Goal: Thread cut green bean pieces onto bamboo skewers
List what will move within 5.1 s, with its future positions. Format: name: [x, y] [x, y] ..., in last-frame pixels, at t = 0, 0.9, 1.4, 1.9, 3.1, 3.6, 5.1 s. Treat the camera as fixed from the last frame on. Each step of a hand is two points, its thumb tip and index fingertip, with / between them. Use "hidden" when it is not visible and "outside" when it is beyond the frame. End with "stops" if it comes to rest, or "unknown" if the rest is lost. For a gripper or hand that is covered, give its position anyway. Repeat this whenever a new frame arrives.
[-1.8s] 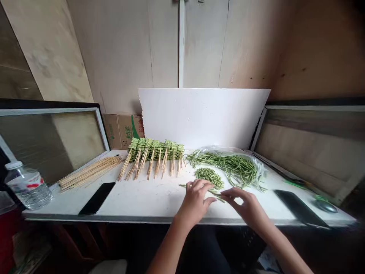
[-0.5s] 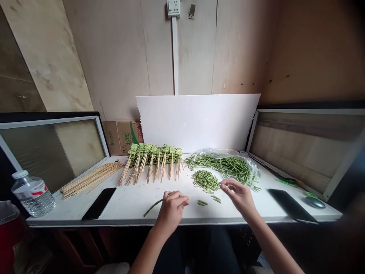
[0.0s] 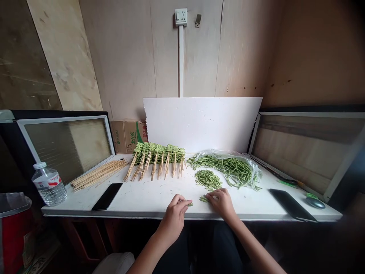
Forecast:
long green bean: [187, 204] [186, 204] [186, 208] [191, 209] [187, 196] stops
left hand: [186, 205]/[195, 202] [188, 203]/[190, 202] [187, 207]/[192, 210] [192, 208]/[197, 212] [192, 198]/[191, 193] [192, 198]/[193, 200] [191, 197]/[192, 190]
right hand: [207, 194]/[207, 196] [192, 203]/[192, 201] [193, 206]/[191, 210] [196, 206]/[198, 210] [194, 193]/[193, 193] [193, 195]/[192, 198] [195, 195]/[191, 189]

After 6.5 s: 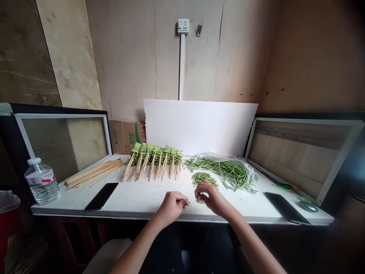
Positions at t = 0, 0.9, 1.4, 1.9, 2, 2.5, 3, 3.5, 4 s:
left hand: [186, 199]/[188, 206] [186, 201]/[188, 192] [184, 200]/[188, 207] [181, 197]/[185, 200] [182, 197]/[188, 197] [184, 199]/[187, 192] [183, 196]/[186, 195] [184, 198]/[187, 197] [186, 203]/[189, 211]
right hand: [199, 192]/[199, 199] [188, 199]/[186, 191] [188, 197]/[188, 202] [204, 188]/[205, 190] [204, 187]/[205, 189] [196, 192]/[195, 192] [187, 198]/[187, 196] [188, 196]/[186, 198] [189, 199]/[189, 203]

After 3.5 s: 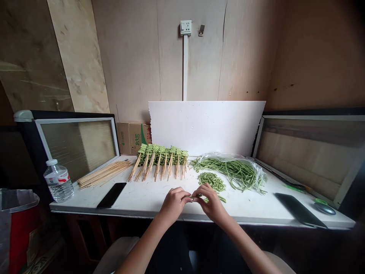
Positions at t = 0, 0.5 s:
left hand: [191, 198]/[193, 197] [193, 203]/[196, 210]

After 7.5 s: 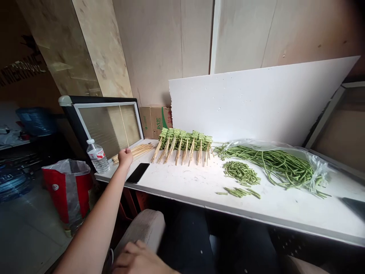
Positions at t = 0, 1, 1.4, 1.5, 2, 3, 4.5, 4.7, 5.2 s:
bamboo skewer: [124, 128] [220, 184] [219, 178] [217, 172] [212, 171] [217, 173] [215, 173] [215, 174] [218, 174]
cut green bean piece: hidden hidden hidden hidden [254, 191] [259, 168] [254, 171] [252, 173] [237, 175]
left hand: [129, 148]/[131, 150] [211, 193]/[208, 195] [213, 186]/[211, 190] [208, 182]/[207, 185] [198, 179]/[198, 182] [199, 175]/[199, 180] [194, 175]/[197, 181] [194, 175]/[197, 181] [196, 175]/[200, 183]
right hand: outside [227, 175]/[219, 179] [224, 183]/[221, 185] [238, 183]/[235, 183] [259, 190]/[258, 193] [262, 168]/[254, 167] [260, 170]/[251, 169] [258, 171]/[249, 170] [247, 173]/[240, 174]

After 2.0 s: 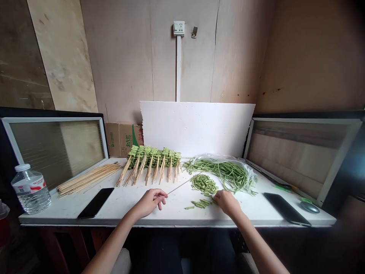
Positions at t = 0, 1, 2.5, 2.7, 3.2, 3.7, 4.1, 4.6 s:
cut green bean piece: [213, 199] [213, 179] [209, 182] [207, 183] [197, 187] [195, 185] [192, 182] [194, 184]
cut green bean piece: hidden hidden hidden hidden hidden hidden [214, 203] [215, 181]
right hand: [216, 197]/[216, 200] [214, 178]/[209, 178] [212, 180]/[207, 180] [211, 181]/[206, 181] [204, 184]/[200, 186] [202, 186]/[197, 185] [217, 206]/[218, 205] [217, 180]/[213, 181]

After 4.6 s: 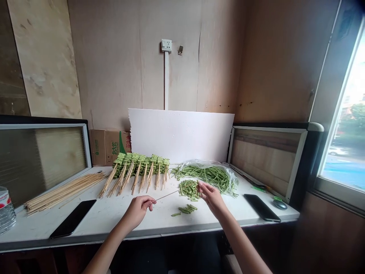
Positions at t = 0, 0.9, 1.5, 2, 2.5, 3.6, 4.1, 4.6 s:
cut green bean piece: [198, 185] [198, 185] [195, 189] [196, 184] [196, 184] [195, 186] [193, 187] [184, 193]
right hand: [200, 184]/[197, 185] [200, 183]/[197, 184] [198, 186]/[195, 185] [199, 184]/[197, 180] [199, 183]/[196, 181] [197, 184]/[195, 183] [195, 185]/[193, 185] [189, 190]/[187, 189]

